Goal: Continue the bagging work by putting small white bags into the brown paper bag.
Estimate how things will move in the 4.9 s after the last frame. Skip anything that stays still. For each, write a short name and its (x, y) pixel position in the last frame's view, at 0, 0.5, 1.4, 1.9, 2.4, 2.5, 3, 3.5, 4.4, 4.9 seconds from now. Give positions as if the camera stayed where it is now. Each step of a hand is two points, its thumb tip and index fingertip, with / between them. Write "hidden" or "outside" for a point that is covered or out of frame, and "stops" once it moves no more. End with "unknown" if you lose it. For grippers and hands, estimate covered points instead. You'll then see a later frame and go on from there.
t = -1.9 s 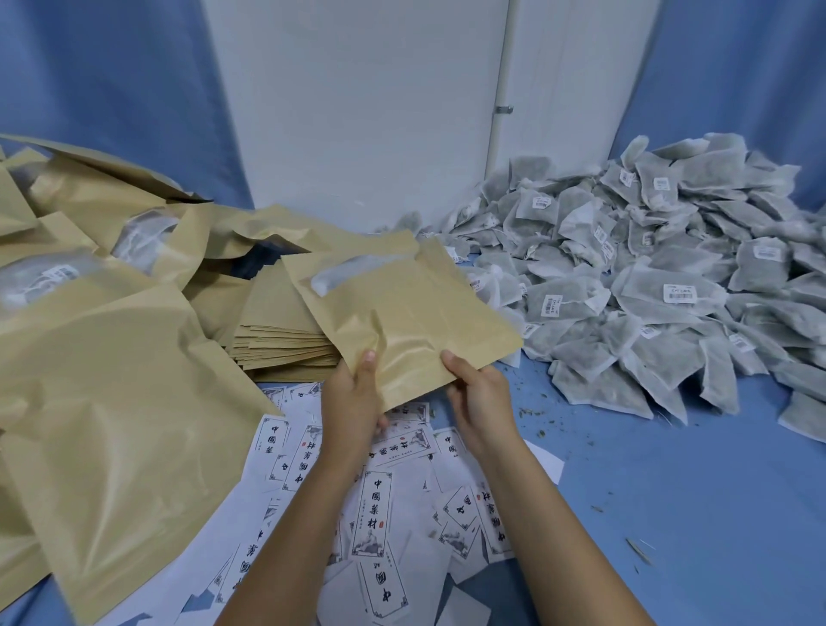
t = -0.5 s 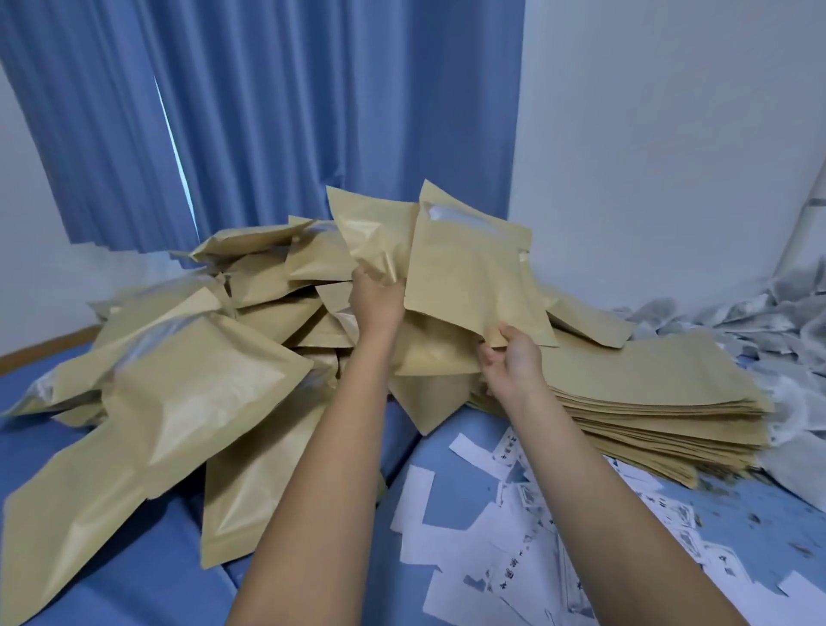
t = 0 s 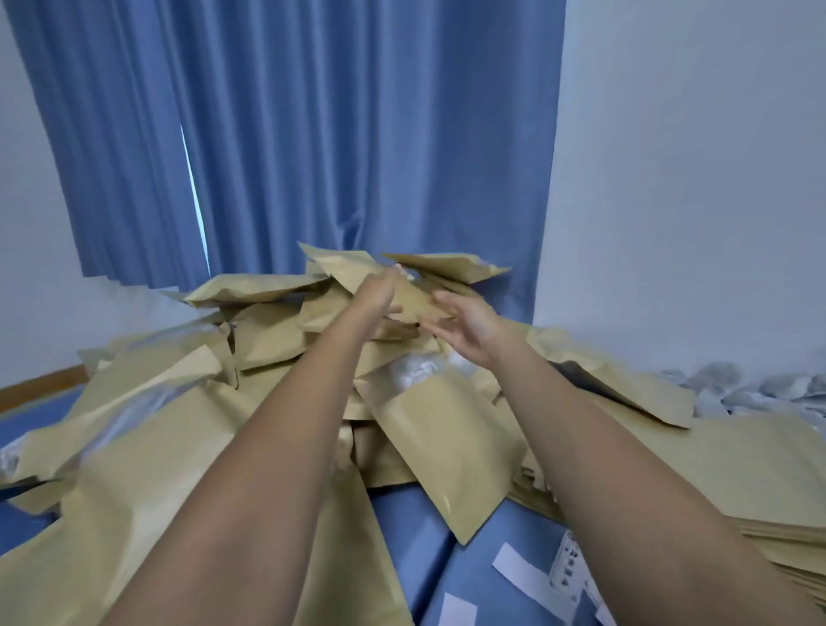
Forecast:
brown paper bag: (368, 279) (411, 296) stops
brown paper bag: (723, 465) (723, 465) (822, 522) outside outside outside outside outside outside outside
left hand: (399, 267)/(405, 278) (568, 357)/(572, 379) (814, 558)/(824, 562) outside outside outside outside outside outside unknown
right hand: (435, 299)/(426, 296) (549, 380)/(538, 379) outside outside outside outside outside outside unknown

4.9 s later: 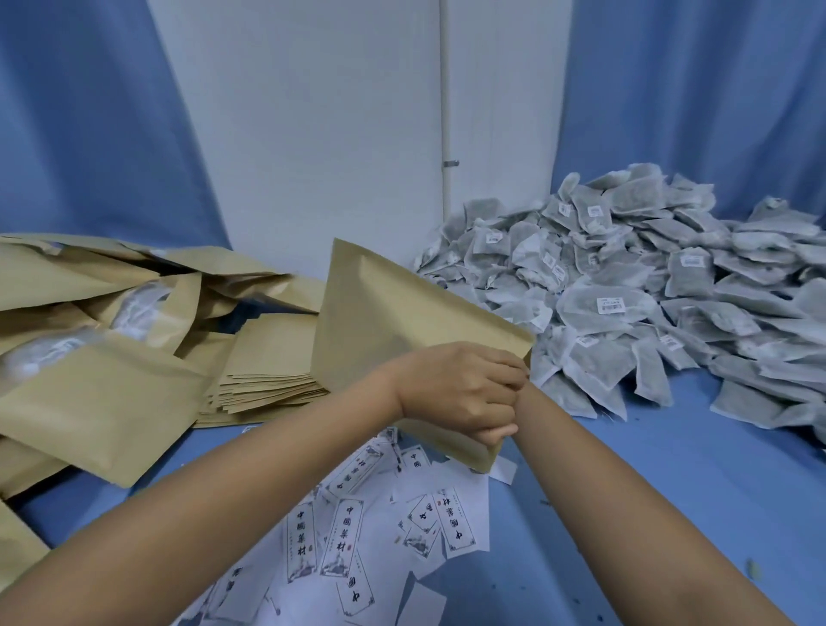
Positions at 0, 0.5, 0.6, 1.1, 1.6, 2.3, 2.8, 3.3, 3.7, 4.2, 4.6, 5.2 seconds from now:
brown paper bag: (407, 387) (393, 420) (400, 425) (399, 427) (383, 429) (362, 438) (345, 435) (345, 438) (313, 447) (303, 447) (299, 414) (350, 405)
bunch of small white bags: (568, 390) (568, 390) (561, 381) (525, 381) (505, 373) (487, 379) (463, 361) (487, 351) (463, 359) (442, 364) (448, 420) hidden

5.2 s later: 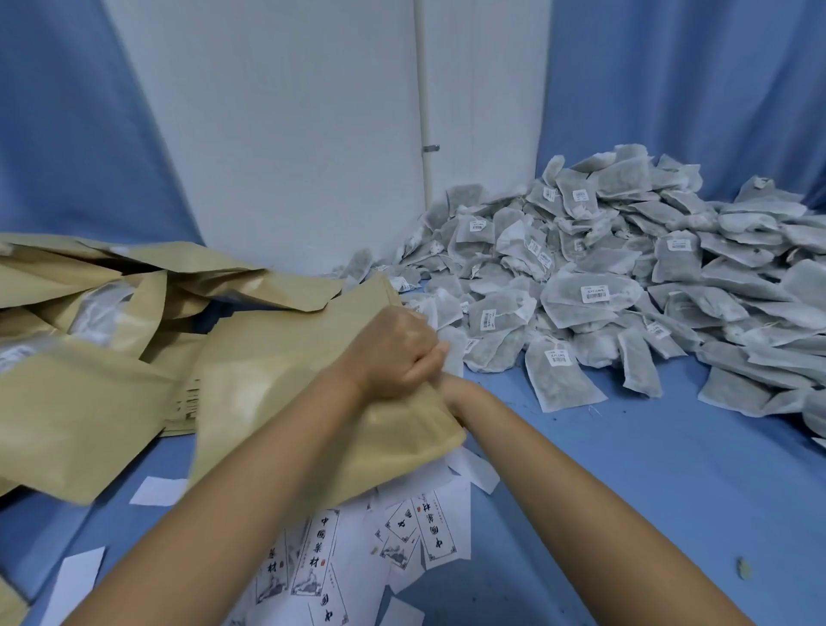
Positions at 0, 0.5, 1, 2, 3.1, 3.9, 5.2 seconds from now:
brown paper bag: (316, 413) (311, 427) (319, 431) (279, 402) (262, 431) (265, 440) (368, 302)
bunch of small white bags: (561, 374) (556, 366) (428, 336) hidden hidden hidden hidden
white paper label: hidden (414, 481) (414, 481) (414, 481) (412, 460) hidden hidden
left hand: (445, 330)/(413, 358) (390, 310)/(360, 339) (409, 309)/(395, 340) (350, 285)/(344, 329) (326, 307)/(309, 350) (348, 321)/(334, 365) (335, 371)/(326, 378)
right hand: (399, 363)/(390, 348) (541, 374)/(540, 361) (441, 349)/(441, 334) (365, 361)/(345, 333) (388, 446)/(383, 450) (328, 396)/(316, 385) (415, 331)/(410, 325)

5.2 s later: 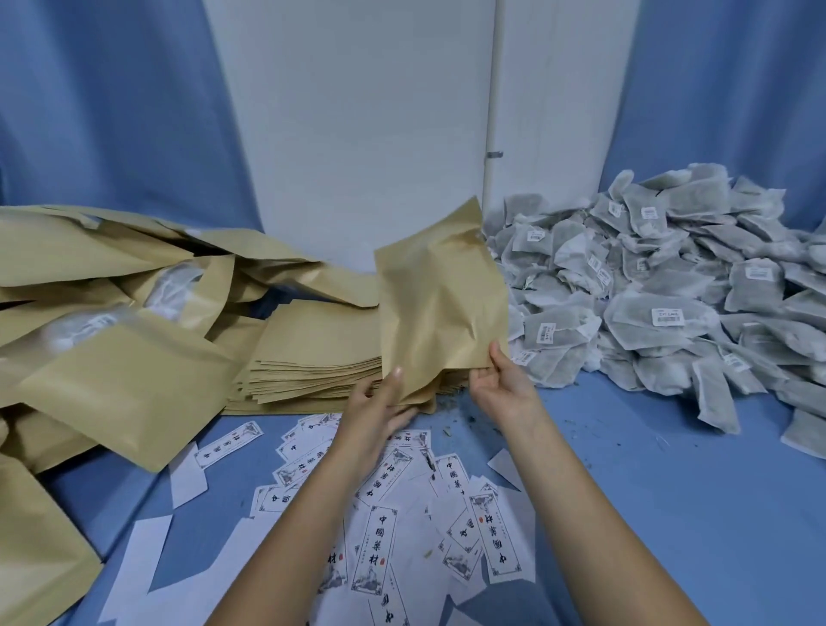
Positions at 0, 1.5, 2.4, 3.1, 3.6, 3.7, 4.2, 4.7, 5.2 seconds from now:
brown paper bag: (439, 303) (443, 318) (461, 320) (465, 319) (438, 321) (439, 319) (442, 317) (337, 284) (76, 200)
left hand: (404, 369)/(386, 375) (407, 385)/(407, 380) (407, 372)/(425, 376) (418, 375)/(445, 383) (423, 394)/(425, 390) (421, 394)/(425, 389) (403, 395)/(412, 388) (247, 337)/(248, 319) outside
right hand: (484, 337)/(480, 331) (479, 369)/(483, 370) (446, 383)/(446, 389) (426, 395)/(432, 411) (494, 375)/(499, 376) (500, 371)/(502, 371) (512, 370)/(514, 365) (384, 321)/(379, 299) (60, 228)/(54, 213)

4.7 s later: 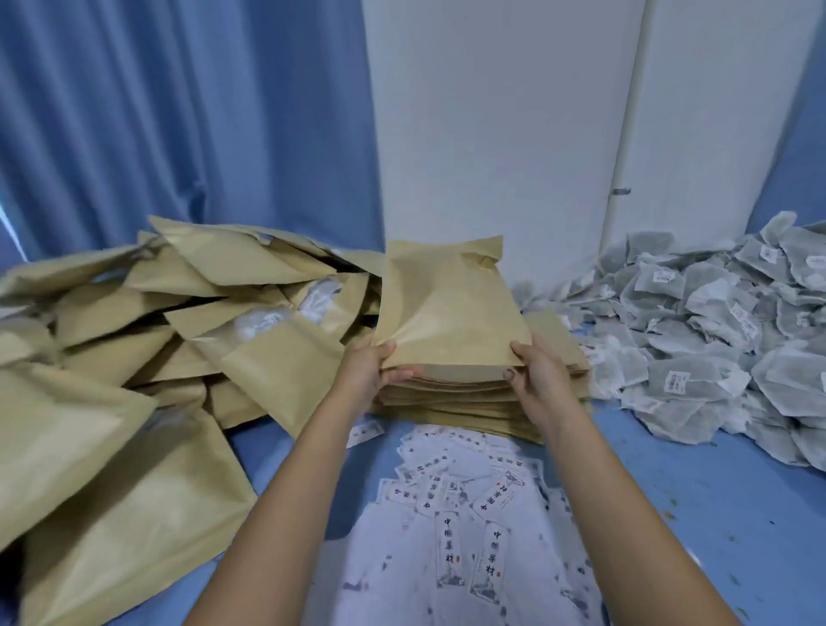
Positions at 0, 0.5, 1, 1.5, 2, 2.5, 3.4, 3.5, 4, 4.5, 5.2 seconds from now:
brown paper bag: (449, 307) (265, 223) (243, 209) stops
brown paper bag: (549, 342) (549, 342) (549, 342) (485, 359) (513, 409) (528, 449) (512, 429) (516, 424) (507, 403) (510, 429) (560, 440)
left hand: (393, 345)/(392, 330) (135, 233)/(158, 237) (293, 278)/(301, 284) (456, 399)/(460, 377) (489, 489)/(501, 478) (645, 425)/(614, 437) (611, 426)/(612, 436) (605, 422)/(605, 428) (579, 392)/(588, 409) (654, 411)/(653, 426) (621, 381)/(628, 391)
right hand: (512, 346)/(509, 325) (280, 247)/(277, 235) (285, 299)/(270, 282) (497, 404)/(481, 396) (603, 414)/(588, 419) (625, 450)/(601, 419) (613, 444)/(604, 438) (611, 439)/(601, 432) (609, 432)/(602, 429) (692, 437)/(615, 415) (625, 392)/(643, 399)

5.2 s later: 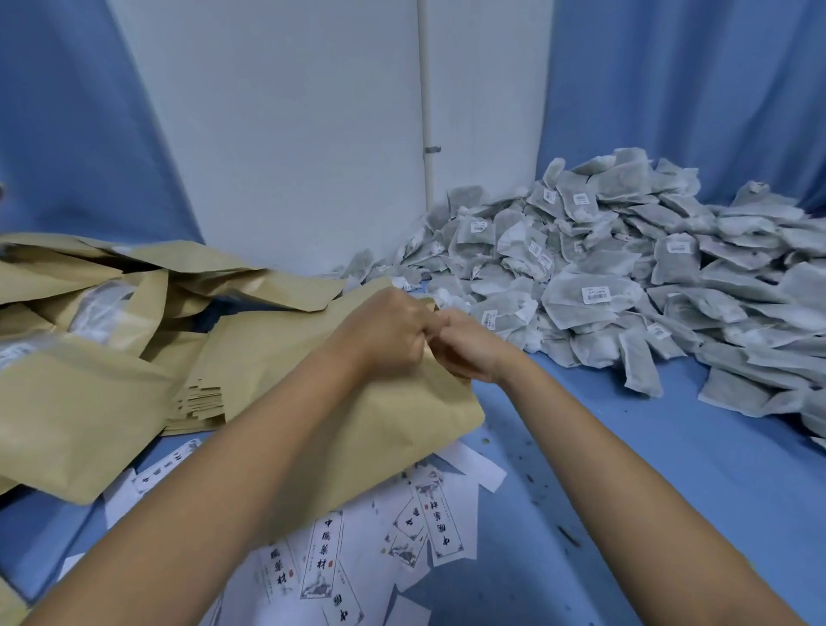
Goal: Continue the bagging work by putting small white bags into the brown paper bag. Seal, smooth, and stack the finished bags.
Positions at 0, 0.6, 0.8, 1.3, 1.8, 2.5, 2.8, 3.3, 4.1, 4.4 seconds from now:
brown paper bag: (348, 413) (352, 419) (352, 423) (346, 438) (303, 445) (312, 410) (315, 400) (319, 418) (212, 439) (237, 434)
bunch of small white bags: (503, 319) (500, 331) (486, 345) (478, 327) (436, 380) hidden hidden hidden hidden hidden
left hand: (405, 337)/(410, 345) (414, 354)/(416, 360) (410, 355)/(413, 357) (406, 352)/(412, 361) (403, 343)/(406, 358) (358, 318)/(354, 330) (363, 315)/(360, 324) (364, 318)/(363, 330) (224, 319)/(223, 333) (249, 334)/(248, 346)
right hand: (419, 344)/(429, 348) (493, 373)/(478, 338) (496, 364)/(487, 351) (481, 341)/(480, 319) (427, 399)/(431, 406) (433, 302)/(421, 301) (409, 335)/(434, 305) (422, 326)/(415, 311) (342, 499)/(318, 482) (343, 441)/(343, 436)

